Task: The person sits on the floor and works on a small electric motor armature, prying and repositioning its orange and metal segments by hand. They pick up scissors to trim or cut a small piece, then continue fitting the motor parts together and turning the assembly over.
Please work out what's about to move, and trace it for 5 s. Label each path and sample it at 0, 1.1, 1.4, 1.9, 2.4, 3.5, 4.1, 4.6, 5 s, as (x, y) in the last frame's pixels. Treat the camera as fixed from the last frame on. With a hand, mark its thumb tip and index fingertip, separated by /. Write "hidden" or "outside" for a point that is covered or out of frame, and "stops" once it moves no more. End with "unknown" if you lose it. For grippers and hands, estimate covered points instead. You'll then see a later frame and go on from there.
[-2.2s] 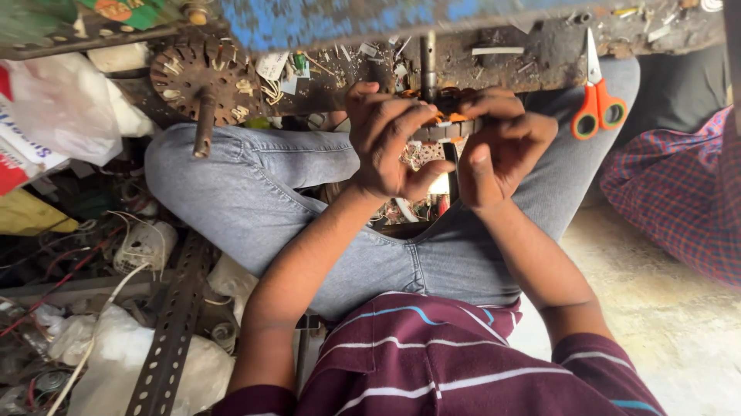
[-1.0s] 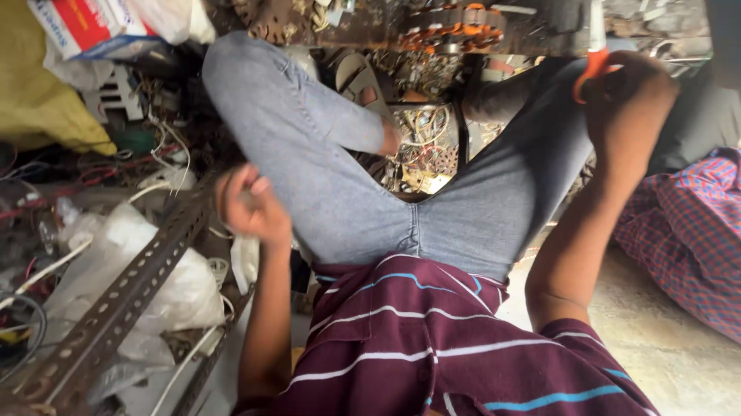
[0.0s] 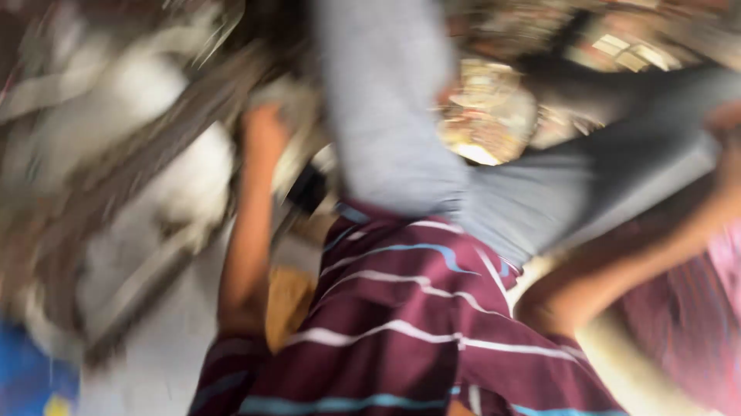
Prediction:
orange-handled scissors: hidden (674, 146) (553, 162) (523, 169) (510, 176) (511, 189) (516, 186) (687, 135) (704, 127)
small white insulation piece: hidden (264, 96) (395, 129) (501, 175) (499, 167) (509, 142) (512, 139) (515, 136) (585, 123)
left hand: (283, 123)/(285, 116) (265, 100)/(268, 91) (388, 131)/(387, 127) (490, 172)/(499, 163) (492, 169)/(491, 166) (505, 142)/(507, 152) (509, 141)/(495, 161) (513, 135)/(509, 138) (581, 109)/(567, 103)

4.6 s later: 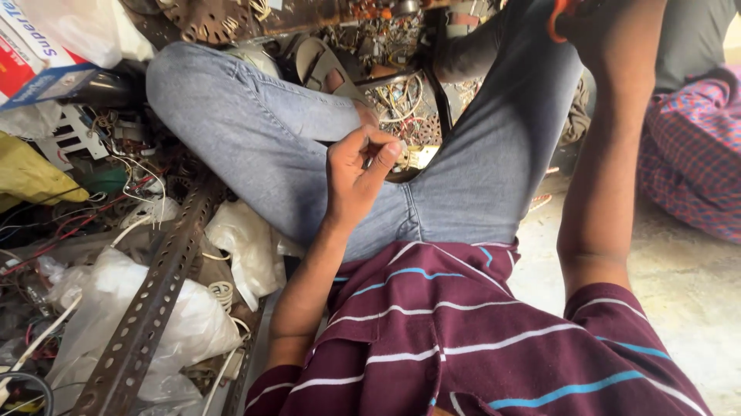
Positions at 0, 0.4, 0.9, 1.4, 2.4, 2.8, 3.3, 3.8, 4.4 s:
motor armature with copper coils and shaft: hidden outside outside outside outside outside outside outside (414, 17)
orange-handled scissors: (563, 12) outside stops
small white insulation piece: (399, 143) (426, 104) outside outside outside outside outside outside (414, 9)
left hand: (396, 145)/(398, 147) (413, 98)/(402, 101) outside (404, 1)/outside (410, 4)/outside outside outside outside (414, 17)/outside
right hand: (577, 23)/(590, 23) (442, 112)/(451, 89) (451, 0)/outside outside outside outside outside outside (423, 18)/outside

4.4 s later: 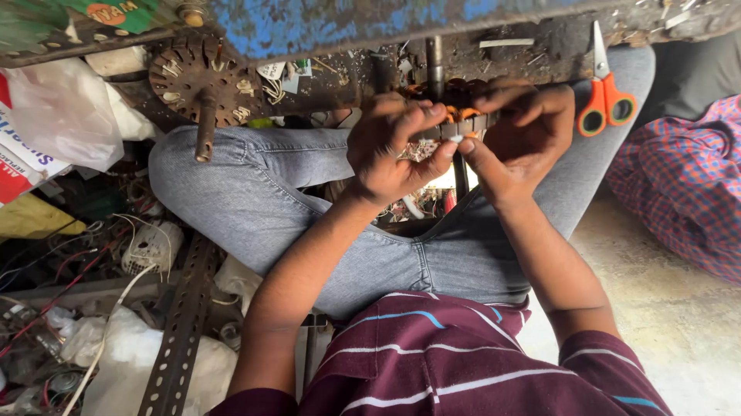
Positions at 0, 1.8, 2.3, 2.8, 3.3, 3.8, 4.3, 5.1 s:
motor armature with copper coils and shaft: (449, 124) hidden hidden (447, 167) stops
orange-handled scissors: (603, 89) hidden (608, 75) (603, 109) (607, 110) (631, 165) (499, 285) (481, 330)
small white insulation piece: hidden hidden hidden hidden (237, 264) (298, 276) (465, 273) (452, 287)
left hand: (453, 141)/(414, 99) (261, 286)/(255, 280) (247, 253)/(241, 251) (241, 262)/(236, 258) (242, 257)/(237, 256) (299, 283)/(290, 273) (457, 287)/(456, 284) (453, 295)/(447, 288)

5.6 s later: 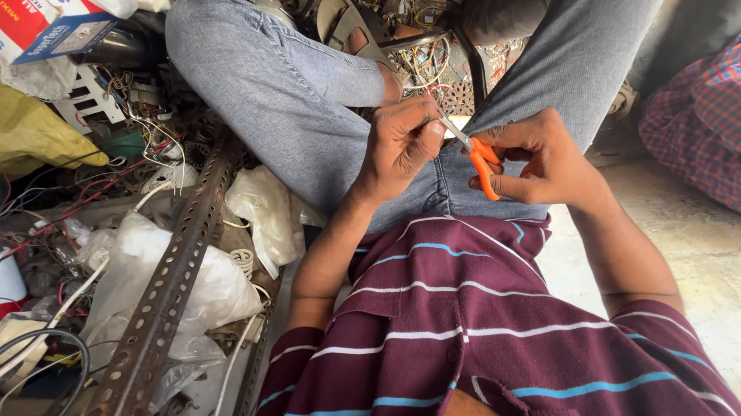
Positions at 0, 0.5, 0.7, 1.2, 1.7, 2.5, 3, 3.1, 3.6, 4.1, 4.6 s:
orange-handled scissors: (477, 153) (484, 150) (485, 150) outside outside stops
small white insulation piece: (441, 119) (444, 120) (447, 121) (443, 34) (463, 34) outside outside outside outside outside outside
left hand: (442, 122)/(430, 140) (445, 126)/(432, 149) (446, 126)/(438, 149) (443, 36)/(449, 34) (457, 35)/(451, 26) outside outside outside outside outside outside
right hand: (490, 179)/(471, 149) (488, 174)/(477, 148) (485, 170)/(483, 143) outside (480, 67)/(492, 36) outside outside outside outside outside outside

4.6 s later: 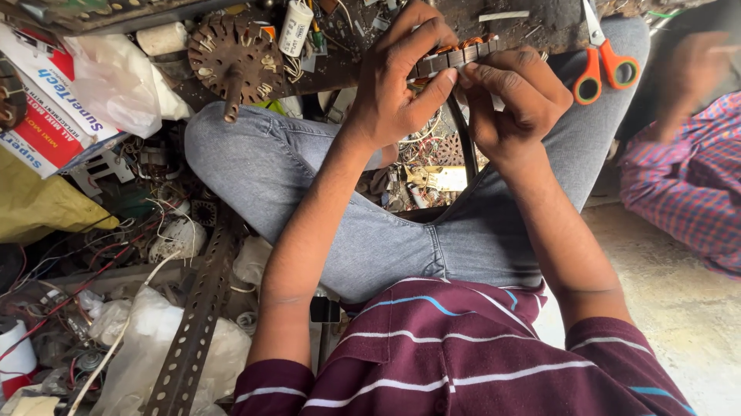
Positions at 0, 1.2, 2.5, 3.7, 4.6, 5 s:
motor armature with copper coils and shaft: (449, 60) (439, 61) (441, 91) (432, 78) (442, 76) (442, 76)
small white insulation piece: (459, 72) (442, 77) (444, 99) (444, 94) (446, 142) (447, 163)
left hand: (451, 75)/(447, 48) (437, 76)/(431, 54) (441, 84)/(429, 59) (442, 99)/(423, 62) (445, 178)/(435, 122) (441, 153)/(442, 157)
right hand: (472, 73)/(473, 66) (462, 82)/(449, 73) (448, 87)/(471, 72) (431, 98)/(442, 65) (445, 155)/(454, 148) (451, 167)/(450, 156)

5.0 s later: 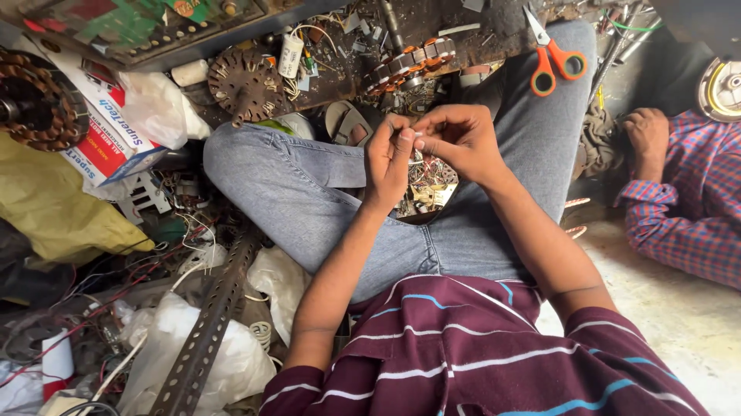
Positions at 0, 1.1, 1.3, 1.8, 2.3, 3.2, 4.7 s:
small white insulation piece: (416, 138) (429, 60) (429, 64) (425, 61) (418, 58) (418, 62) (409, 59)
left hand: (409, 129)/(413, 135) (410, 76)/(415, 68) (409, 78)/(414, 68) (417, 78)/(420, 65) (411, 77)/(418, 67) (404, 75)/(417, 68) (408, 58)/(388, 15)
right hand: (419, 140)/(417, 131) (440, 62)/(439, 61) (443, 66)/(438, 63) (437, 64)/(437, 61) (429, 66)/(427, 57) (431, 67)/(423, 58) (419, 67)/(413, 60)

